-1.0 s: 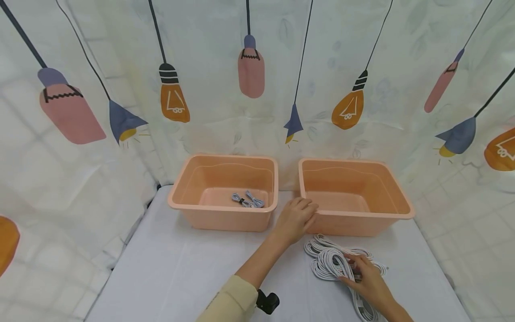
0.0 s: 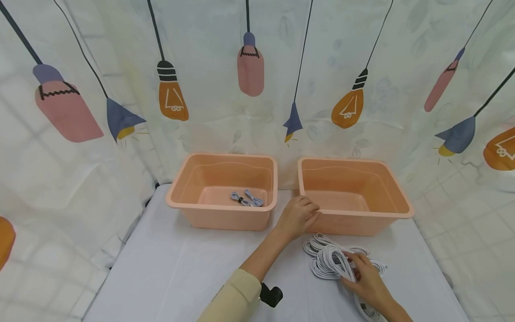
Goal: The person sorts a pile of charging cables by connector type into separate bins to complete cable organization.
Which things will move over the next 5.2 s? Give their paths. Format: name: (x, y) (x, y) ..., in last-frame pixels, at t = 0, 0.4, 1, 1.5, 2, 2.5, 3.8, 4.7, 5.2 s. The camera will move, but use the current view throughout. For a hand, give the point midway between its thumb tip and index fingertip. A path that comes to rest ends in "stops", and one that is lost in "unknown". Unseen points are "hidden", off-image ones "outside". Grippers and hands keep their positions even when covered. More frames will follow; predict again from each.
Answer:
coiled white cable: (351, 281) (355, 277) (364, 270) (371, 259) (376, 243) (380, 225) (373, 185) (354, 190) (334, 202)
right hand: (336, 270) (338, 266) (348, 257) (357, 247) (360, 230) (365, 213) (357, 176) (356, 164) (361, 167)

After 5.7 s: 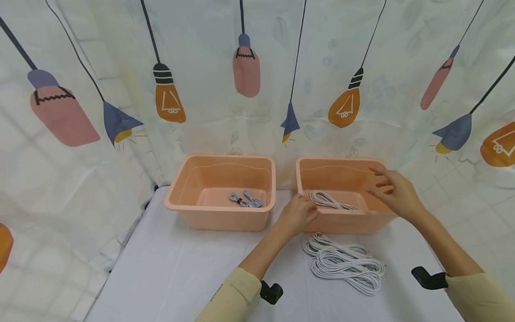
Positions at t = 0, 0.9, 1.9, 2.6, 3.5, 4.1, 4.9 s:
coiled white cable: (349, 263) (349, 263) (349, 263) (349, 261) (351, 258) (356, 250) (366, 230)
right hand: (364, 180) (363, 218) (340, 256) (338, 265) (342, 261) (351, 254) (365, 233)

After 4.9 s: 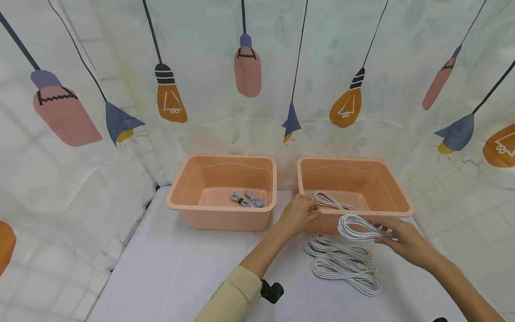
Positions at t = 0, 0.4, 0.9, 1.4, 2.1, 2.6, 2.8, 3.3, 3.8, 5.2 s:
coiled white cable: (368, 231) (370, 217) (365, 198) (362, 183) (358, 168) (342, 198) stops
right hand: (366, 233) (370, 221) (366, 202) (360, 186) (356, 172) (359, 165) (360, 166) (363, 172) (366, 188) (343, 241)

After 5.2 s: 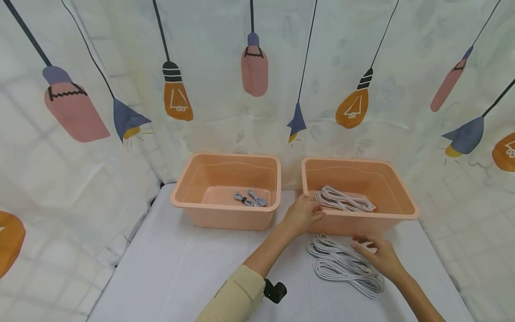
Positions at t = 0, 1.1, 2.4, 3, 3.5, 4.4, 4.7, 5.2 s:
coiled white cable: (345, 250) (344, 250) (348, 255) (355, 253) (360, 247) (368, 222) (370, 209) (370, 188)
right hand: (348, 243) (339, 254) (346, 263) (356, 261) (364, 255) (377, 229) (379, 216) (378, 196)

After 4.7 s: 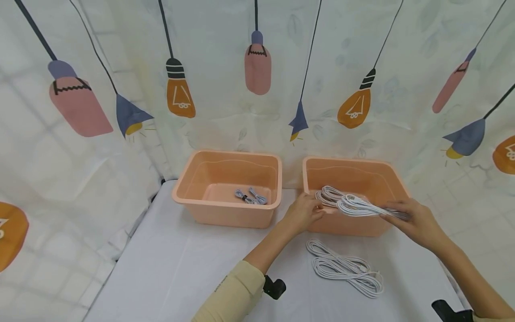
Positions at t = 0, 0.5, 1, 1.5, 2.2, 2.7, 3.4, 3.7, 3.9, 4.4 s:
coiled white cable: (370, 208) (371, 188) (368, 173) (369, 166) (348, 202) hidden hidden hidden hidden hidden
right hand: (379, 216) (378, 195) (375, 180) (373, 171) (377, 173) (377, 187) (368, 211) (360, 222) (355, 229) (341, 243)

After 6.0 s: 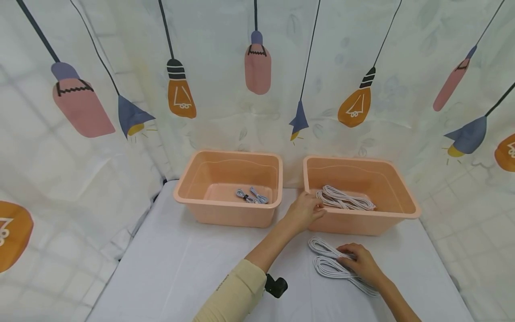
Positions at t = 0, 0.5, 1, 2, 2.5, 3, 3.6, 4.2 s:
coiled white cable: (339, 253) (340, 250) (343, 243) (357, 234) (364, 213) (364, 191) (366, 176) (361, 195)
right hand: (331, 258) (335, 256) (342, 251) (359, 241) (367, 222) (367, 199) (367, 182) (369, 171)

